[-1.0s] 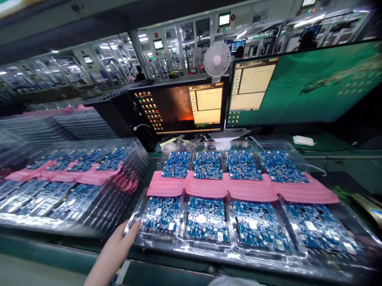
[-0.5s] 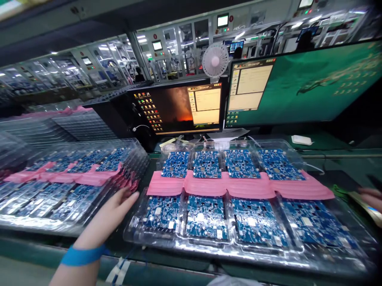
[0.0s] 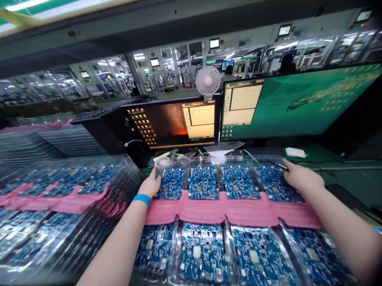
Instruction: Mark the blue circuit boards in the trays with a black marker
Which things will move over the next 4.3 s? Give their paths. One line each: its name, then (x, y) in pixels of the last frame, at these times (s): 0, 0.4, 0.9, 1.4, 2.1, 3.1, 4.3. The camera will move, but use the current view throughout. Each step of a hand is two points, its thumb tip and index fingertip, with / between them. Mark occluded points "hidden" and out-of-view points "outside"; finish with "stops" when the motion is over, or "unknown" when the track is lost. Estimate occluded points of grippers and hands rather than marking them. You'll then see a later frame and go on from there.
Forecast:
black marker: (277, 165) (273, 168) (237, 156) (231, 166) (242, 187) hidden (302, 177)
left hand: (162, 176)/(155, 168) (160, 178)/(156, 169) (200, 166)/(189, 158) (203, 172)/(193, 166) outside/(275, 268) (233, 190)/(223, 170) (173, 183)/(166, 175)
right hand: (285, 169)/(283, 160) (284, 173)/(281, 163) (245, 161)/(243, 155) (238, 167)/(237, 161) (254, 191)/(246, 177) (246, 169)/(245, 162) (300, 182)/(302, 182)

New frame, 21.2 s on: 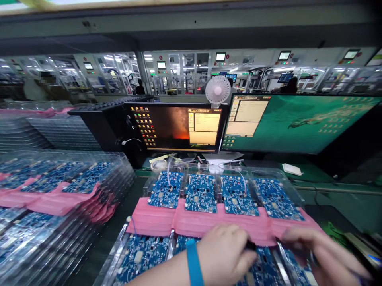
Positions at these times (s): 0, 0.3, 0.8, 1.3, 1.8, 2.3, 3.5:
black marker: hidden (265, 210) (270, 212) (277, 218) (273, 244) (247, 236) (245, 217)
black marker cap: (251, 245) (233, 226) (233, 228) (233, 218) (242, 242) (230, 226) (229, 218)
white cable: (242, 177) (242, 177) (242, 177) (242, 177) (242, 177) (243, 180) (263, 209)
left hand: (253, 259)/(245, 246) (234, 231)/(231, 227) (234, 231)/(232, 226) (234, 223)/(233, 221) (245, 252)/(242, 244) (230, 228)/(233, 221) (230, 222)/(233, 217)
right hand: (294, 237)/(274, 234) (244, 200)/(240, 201) (249, 201)/(244, 204) (258, 204)/(250, 214) (244, 225)/(227, 221) (246, 199)/(248, 197) (273, 267)/(277, 276)

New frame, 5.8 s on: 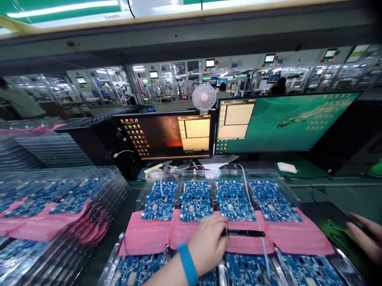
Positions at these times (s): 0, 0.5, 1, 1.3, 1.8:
black marker: (244, 233) (220, 229) (196, 225) (182, 222) (170, 211)
black marker cap: (225, 232) (209, 247) (188, 266) (168, 235) (169, 239)
left hand: (223, 237)/(230, 230) outside (189, 278)/(188, 270) (164, 238)/(168, 234) (166, 242)/(170, 235)

